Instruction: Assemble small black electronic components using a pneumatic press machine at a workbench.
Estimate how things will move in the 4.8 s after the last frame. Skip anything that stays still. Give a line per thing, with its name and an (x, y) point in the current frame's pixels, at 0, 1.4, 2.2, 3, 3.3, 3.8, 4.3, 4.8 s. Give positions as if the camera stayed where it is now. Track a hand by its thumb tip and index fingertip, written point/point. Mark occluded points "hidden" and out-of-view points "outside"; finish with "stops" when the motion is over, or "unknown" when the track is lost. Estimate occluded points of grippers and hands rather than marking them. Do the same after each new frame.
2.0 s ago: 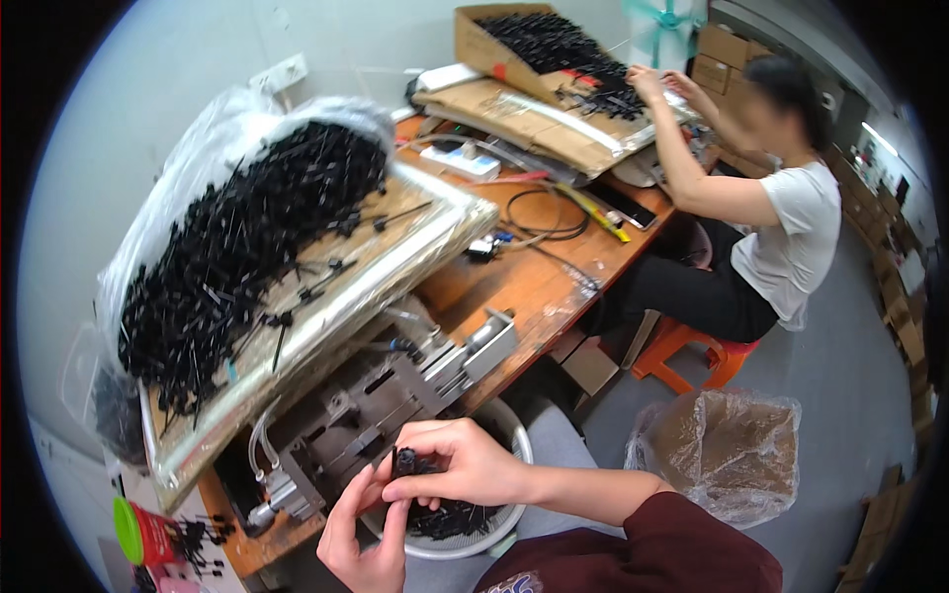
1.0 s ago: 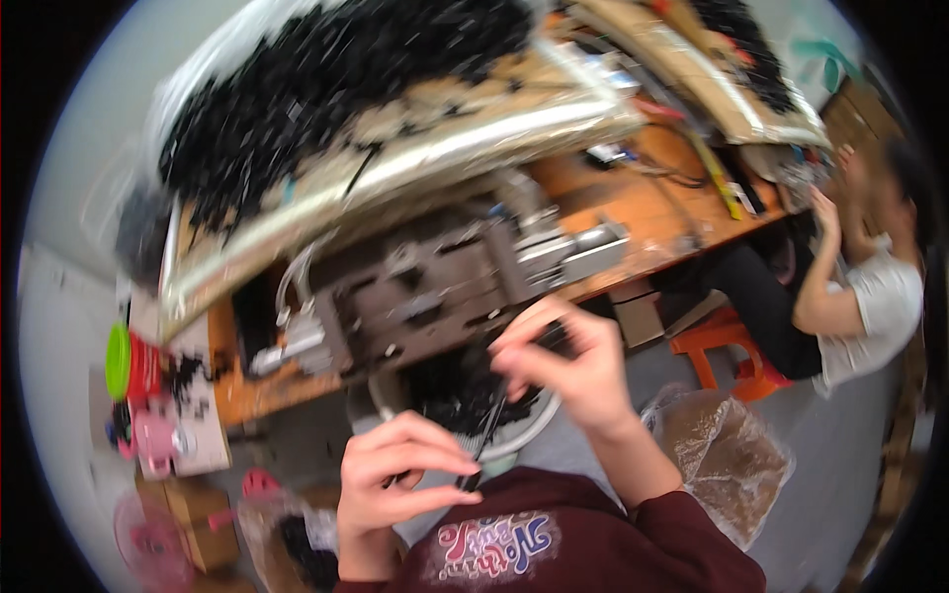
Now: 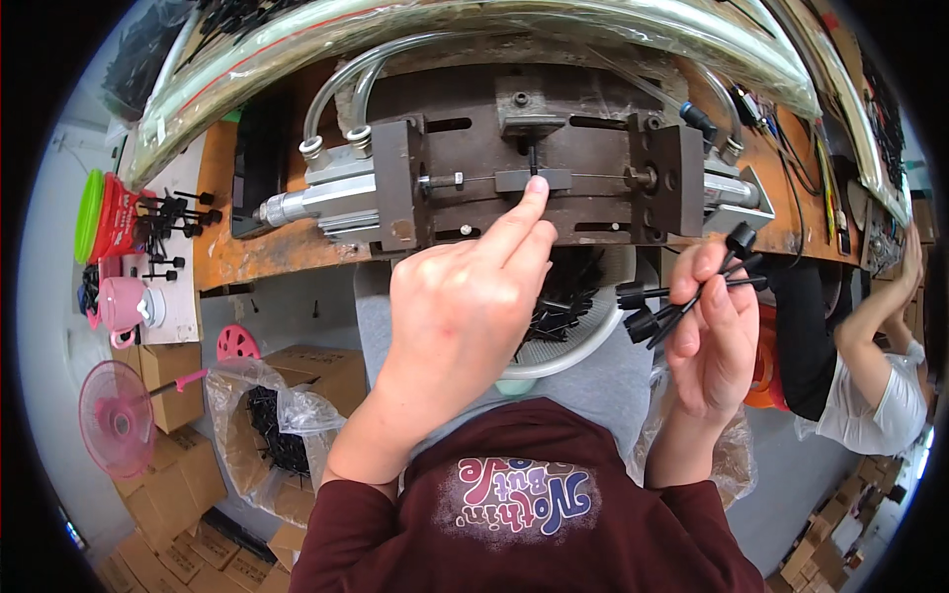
black plastic wand with cap: hidden (543, 182) hidden (524, 384) (457, 364) (321, 314) (225, 273) (200, 242)
black plastic wand with cap: hidden hidden (543, 185) (547, 268) hidden hidden hidden hidden
black plastic wand with cap: hidden hidden (743, 256) (574, 229) (543, 187) (523, 199) hidden hidden
left hand: (536, 272)/(536, 238) (559, 282)/(557, 237) (537, 280)/(539, 255) (537, 350)/(539, 314) (542, 398)/(506, 320) (290, 309)/(277, 275) (223, 278)/(205, 265) (196, 244)/(186, 239)
right hand: (717, 278)/(693, 264) (732, 265)/(708, 254) (825, 326)/(748, 208) (579, 296)/(583, 269) (555, 272)/(554, 247) (573, 237)/(594, 200) unknown

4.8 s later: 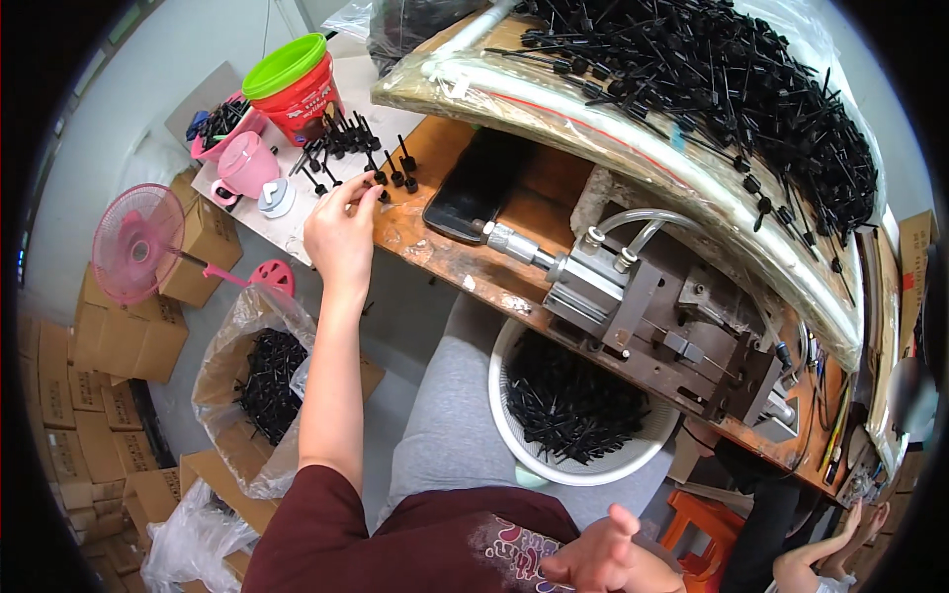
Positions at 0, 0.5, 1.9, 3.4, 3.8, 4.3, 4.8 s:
bunch of black plastic wands: hidden hidden (790, 207) (710, 417) (769, 442) (777, 481) (722, 449)
black plastic wand with cap: hidden hidden hidden (678, 451) (679, 358) (681, 351) (662, 399)
left hand: (374, 190)/(367, 178) (407, 252)/(402, 214) (560, 424)/(583, 418) (645, 456)/(679, 428) (632, 407)/(658, 393) (642, 405)/(659, 386) (652, 521)/(695, 484)
right hand: (548, 560)/outside outside/(736, 579) (787, 228)/(800, 216) (692, 424)/(713, 393) (739, 436)/(763, 441) (744, 465)/(792, 460) (709, 435)/(722, 418)

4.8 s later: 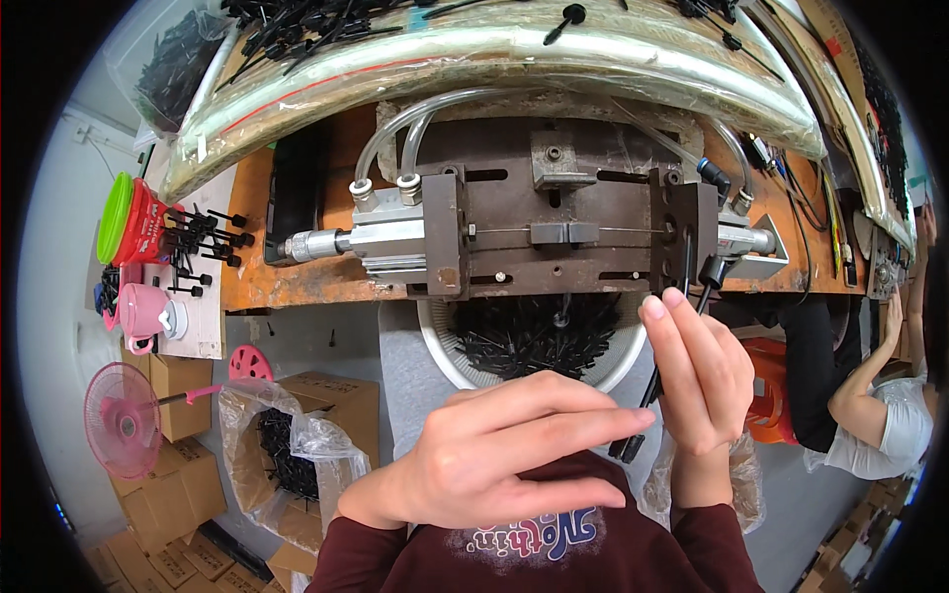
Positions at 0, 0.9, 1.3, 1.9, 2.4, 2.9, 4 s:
bunch of black plastic wands: (679, 338) (736, 361) (663, 353) (686, 349) hidden hidden hidden
black plastic wand with cap: (641, 415) (570, 237) (619, 257) hidden hidden hidden hidden
black plastic wand with cap: hidden hidden hidden hidden hidden (625, 363) (592, 378)
black plastic wand with cap: hidden hidden hidden (643, 364) (634, 352) (568, 324) (539, 331)
left hand: (614, 469)/(643, 415) (552, 324)/(562, 296) (603, 432)/(623, 384) (596, 411)/(628, 379) (593, 394)/(618, 367) (580, 385)/(580, 355) (549, 392)/(556, 373)
right hand: (657, 323)/(655, 302) (730, 374)/(753, 346) (650, 388)/(664, 355) (673, 408)/(684, 377) (682, 404)/(682, 379) (658, 390)/(672, 325) (842, 359)/(843, 337)

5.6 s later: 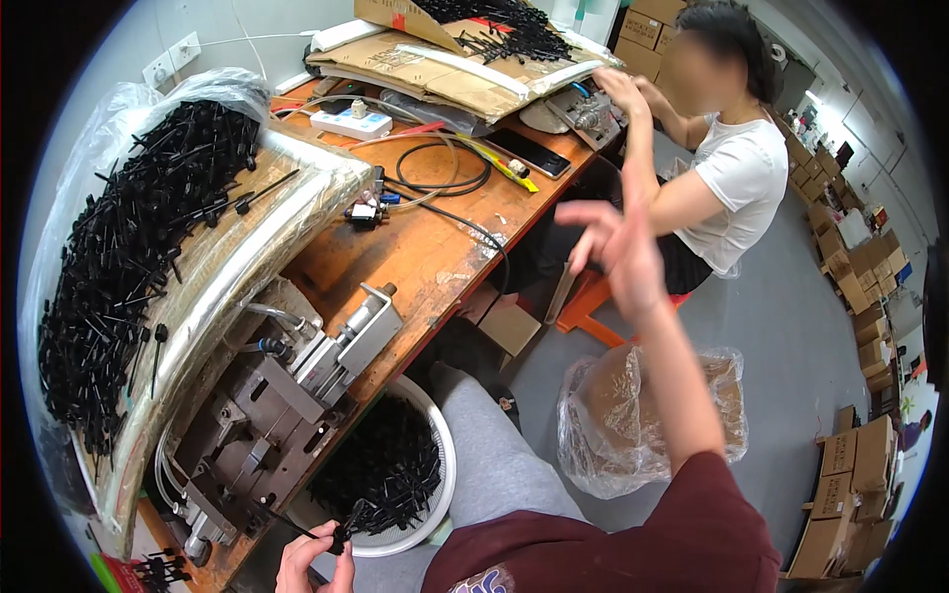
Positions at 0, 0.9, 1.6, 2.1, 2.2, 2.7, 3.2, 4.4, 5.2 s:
black plastic wand with cap: (350, 522) (325, 508) (323, 499) (288, 471) (279, 465) (269, 448) (289, 476) hidden hidden
black plastic wand with cap: (300, 528) (298, 530) (297, 521) (274, 502) (275, 504) (275, 500) (277, 500) (302, 507) (331, 513)
left hand: (337, 543)/(322, 534) (327, 539)/(301, 532) (340, 543)/(310, 527) (317, 535)/(287, 524) (318, 537)/(286, 526) (317, 542)/(291, 528) (321, 546)/(292, 531) (335, 528)/(325, 521) (374, 562)/(346, 544)
right hand: (656, 203)/(633, 162) (409, 446)/(397, 415) (358, 552)/(326, 540) (323, 496)/(301, 486) (322, 495)/(299, 485) (316, 482)/(297, 475) (333, 501)/(306, 489) (307, 482)/(302, 486) (297, 448)/(302, 481)

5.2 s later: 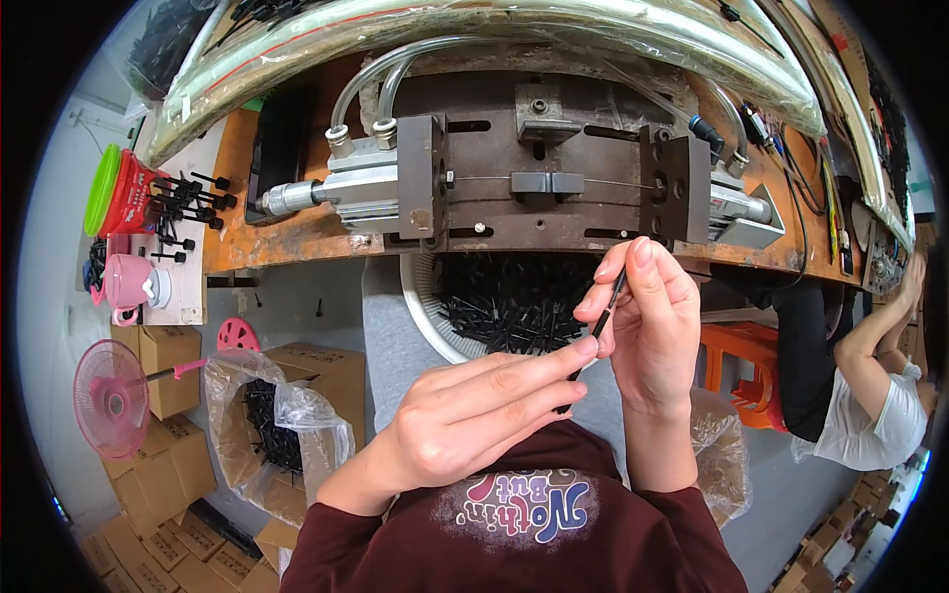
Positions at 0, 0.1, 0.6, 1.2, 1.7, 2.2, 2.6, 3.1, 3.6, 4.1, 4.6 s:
black plastic wand with cap: (595, 335) (593, 335) (588, 334) (580, 327) (552, 193) (547, 188) (556, 219) hidden hidden hidden hidden
black plastic wand with cap: outside outside outside outside outside outside outside (416, 99) (491, 221) (540, 210) (557, 188)
left hand: (554, 416)/(574, 382) (555, 415)/(572, 379) (548, 411)/(565, 379) (547, 396)/(563, 363) (548, 279)/(551, 248) (543, 272)/(546, 247) (560, 317)/(555, 251) (436, 198)/(427, 146) (481, 304)/(492, 280) (531, 297)/(539, 268) (548, 271)/(556, 246)
right hand: (645, 241)/(596, 271) (643, 242)/(595, 271) (627, 260)/(586, 278) (596, 284)/(570, 296) (594, 321)/(584, 311) (650, 169)/(647, 142) outside outside outside outside outside

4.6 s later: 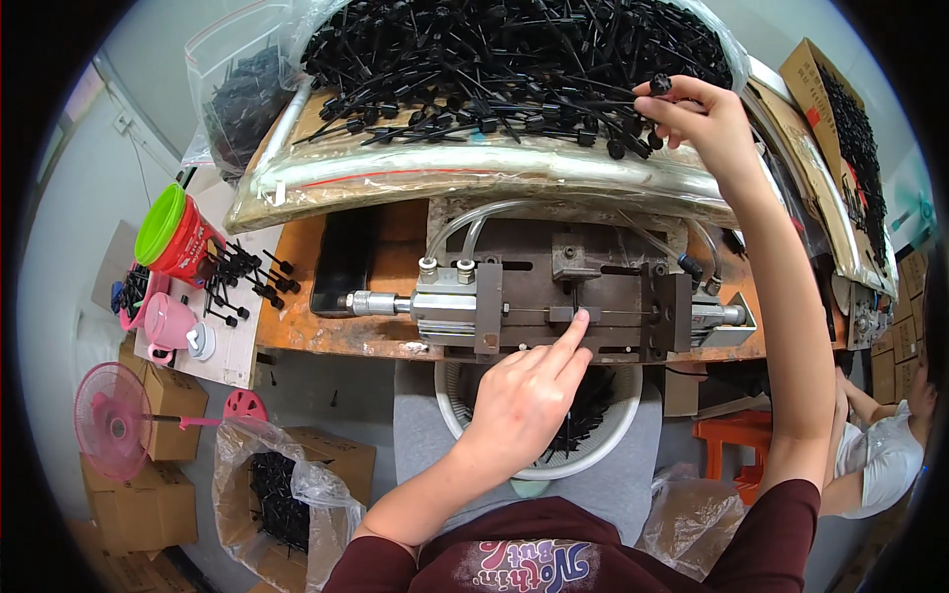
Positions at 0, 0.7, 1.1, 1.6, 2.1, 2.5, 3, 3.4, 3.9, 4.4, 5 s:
bunch of black plastic wands: (641, 98) (681, 276) (609, 352) (632, 380) (689, 362) (688, 366) (654, 388) (651, 388) (618, 380) (669, 367) (613, 346)
black plastic wand with cap: hidden hidden hidden (584, 398) (568, 335) (573, 316) (574, 331) (589, 363) (538, 479) (581, 423) (559, 451)
black plastic wand with cap: hidden hidden hidden hidden hidden hidden hidden hidden (607, 405) (574, 316) (574, 346)
left hand: (570, 379)/(577, 359) (604, 386)/(616, 340) (602, 393)/(608, 350) (573, 410)/(572, 373) (570, 386)/(576, 368) (574, 377)/(578, 360) (586, 390)/(589, 359) (580, 393)/(577, 367) (592, 451)/(597, 408) (574, 383)/(572, 361) (573, 413)/(571, 383)
right hand: (642, 107)/(639, 98) (671, 278)/(679, 259) (607, 368)/(620, 352) (629, 385)/(645, 372) (686, 377)/(702, 363) (686, 380)/(700, 367) (638, 393)/(652, 385) (632, 394)/(646, 386) (594, 396)/(609, 383) (638, 390)/(666, 355) (610, 385)/(617, 359)

